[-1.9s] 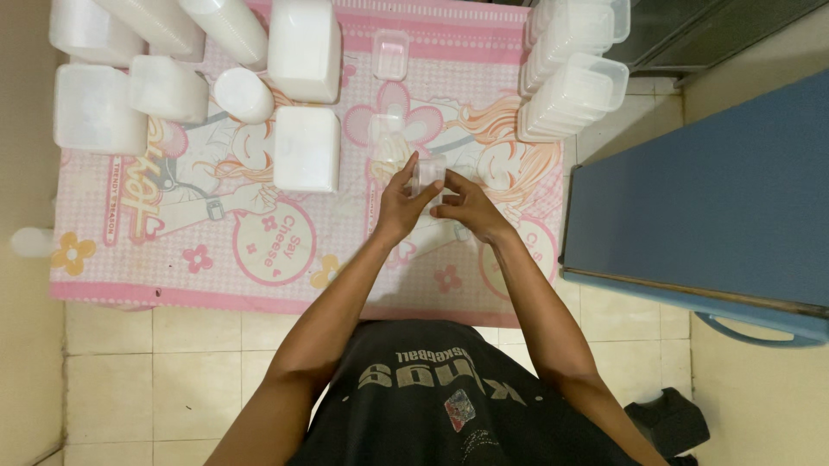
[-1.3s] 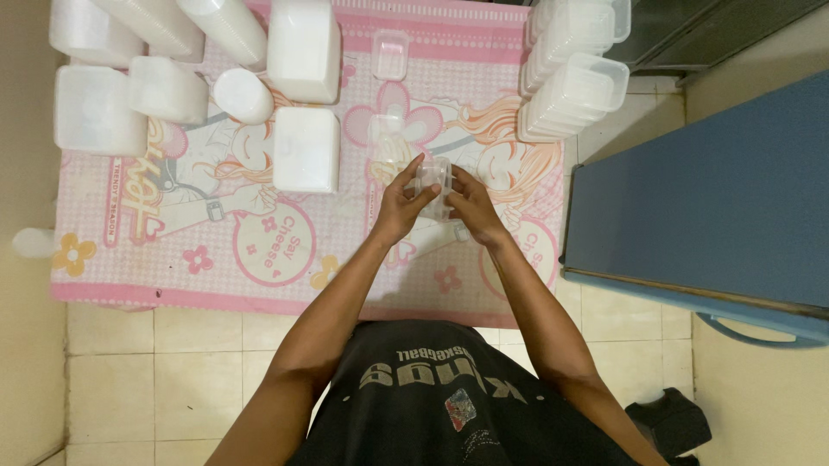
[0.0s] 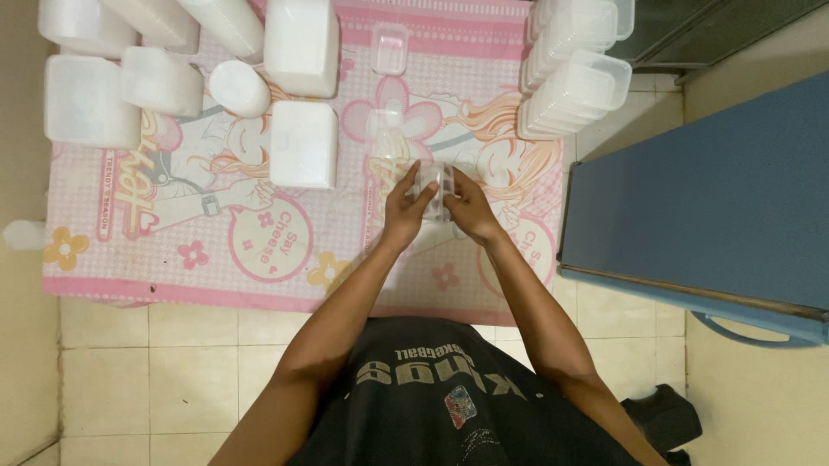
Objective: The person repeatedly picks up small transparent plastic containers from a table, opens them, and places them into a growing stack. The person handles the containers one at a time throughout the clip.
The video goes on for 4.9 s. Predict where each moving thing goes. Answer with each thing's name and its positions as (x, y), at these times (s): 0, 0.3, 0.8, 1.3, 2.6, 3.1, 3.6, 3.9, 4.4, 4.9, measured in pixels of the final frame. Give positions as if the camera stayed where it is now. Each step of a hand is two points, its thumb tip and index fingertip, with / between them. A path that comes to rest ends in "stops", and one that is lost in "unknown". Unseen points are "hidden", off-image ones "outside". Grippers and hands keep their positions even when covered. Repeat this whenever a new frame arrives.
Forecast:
small clear plastic container: (434, 188) (426, 180) (427, 185) (428, 184) (437, 192) (438, 198) (436, 207) (433, 219) (419, 221) (410, 215)
small clear plastic lid: (446, 190) (436, 182) (440, 188) (445, 187) (451, 191) (452, 195) (456, 206) (459, 216) (467, 223) (460, 213)
left hand: (434, 188)/(420, 161) (429, 177)/(413, 151) (426, 178)/(410, 155) (442, 190)/(415, 162) (446, 201)/(429, 172) (440, 203)/(432, 174) (444, 228)/(425, 185) (434, 228)/(419, 199) (403, 220)/(397, 208) (398, 222)/(389, 208)
right hand: (442, 196)/(435, 166) (435, 211)/(433, 175) (440, 219)/(428, 187) (442, 188)/(437, 192) (455, 179)/(447, 167) (458, 178)/(458, 167) (452, 200)/(454, 203) (460, 208)/(461, 204) (466, 212)/(470, 203) (455, 216)/(468, 202)

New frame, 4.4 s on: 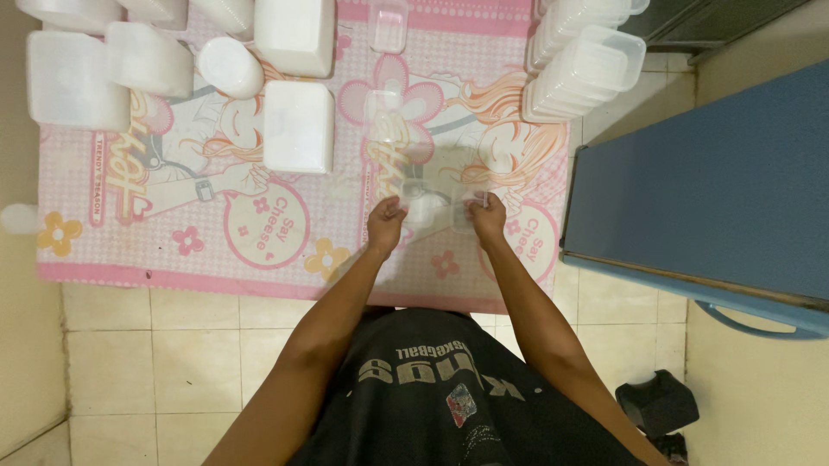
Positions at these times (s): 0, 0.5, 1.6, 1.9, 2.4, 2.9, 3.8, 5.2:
small clear plastic container: (422, 208) (414, 203) (409, 131) (405, 72) (403, 29) (403, 26) (401, 24) (385, 27)
small clear plastic lid: (471, 211) (464, 200) hidden hidden (475, 194) (475, 194) (475, 194) (452, 203)
left hand: (406, 208)/(400, 195) (400, 210)/(391, 195) (395, 146)/(390, 129) (390, 82)/(382, 61) (390, 32)/(380, 14) (387, 34)/(380, 16) (386, 32)/(377, 10) (445, 224)/(442, 208)
right hand: (471, 200)/(475, 190) (459, 203)/(473, 190) (423, 146)/(427, 123) (414, 83)/(422, 57) (407, 33)/(417, 5) (403, 34)/(417, 8) (403, 33)/(418, 10) (470, 214)/(473, 200)

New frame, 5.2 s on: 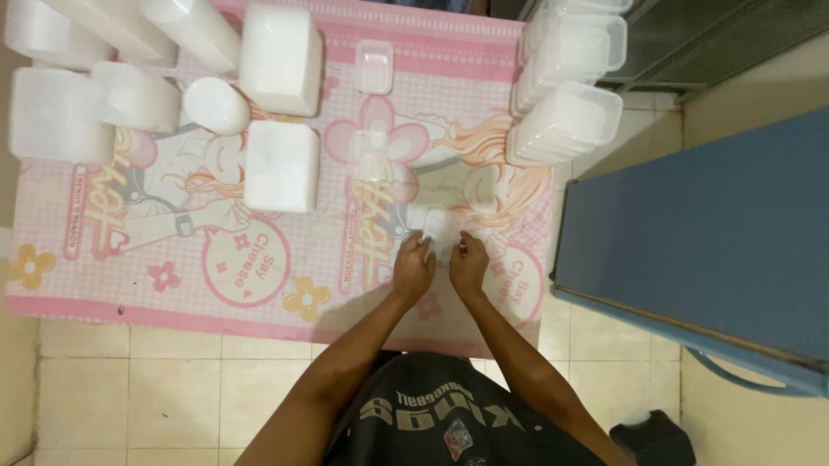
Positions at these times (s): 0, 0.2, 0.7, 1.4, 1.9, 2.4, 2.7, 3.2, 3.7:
small clear plastic lid: (440, 233) (419, 208) (374, 143) stops
larger clear lidded container: (586, 114) (586, 114) (586, 114) (586, 114) (586, 114) (586, 114) (586, 114) (588, 99) (558, 151)
left hand: (432, 255)/(429, 239) (409, 226)/(403, 210) (370, 166)/(361, 148) (371, 168)/(363, 151) (386, 176)/(373, 158) (516, 188)/(509, 164) (566, 131)/(559, 109) (564, 92)/(564, 73) (526, 151)/(524, 131)
right hand: (457, 245)/(461, 231) (435, 217)/(436, 203) (385, 154)/(389, 137) (384, 159)/(389, 140) (407, 166)/(419, 143) (535, 194)/(560, 177) (602, 154)/(628, 137) (616, 103)/(624, 86) (583, 160)/(594, 140)

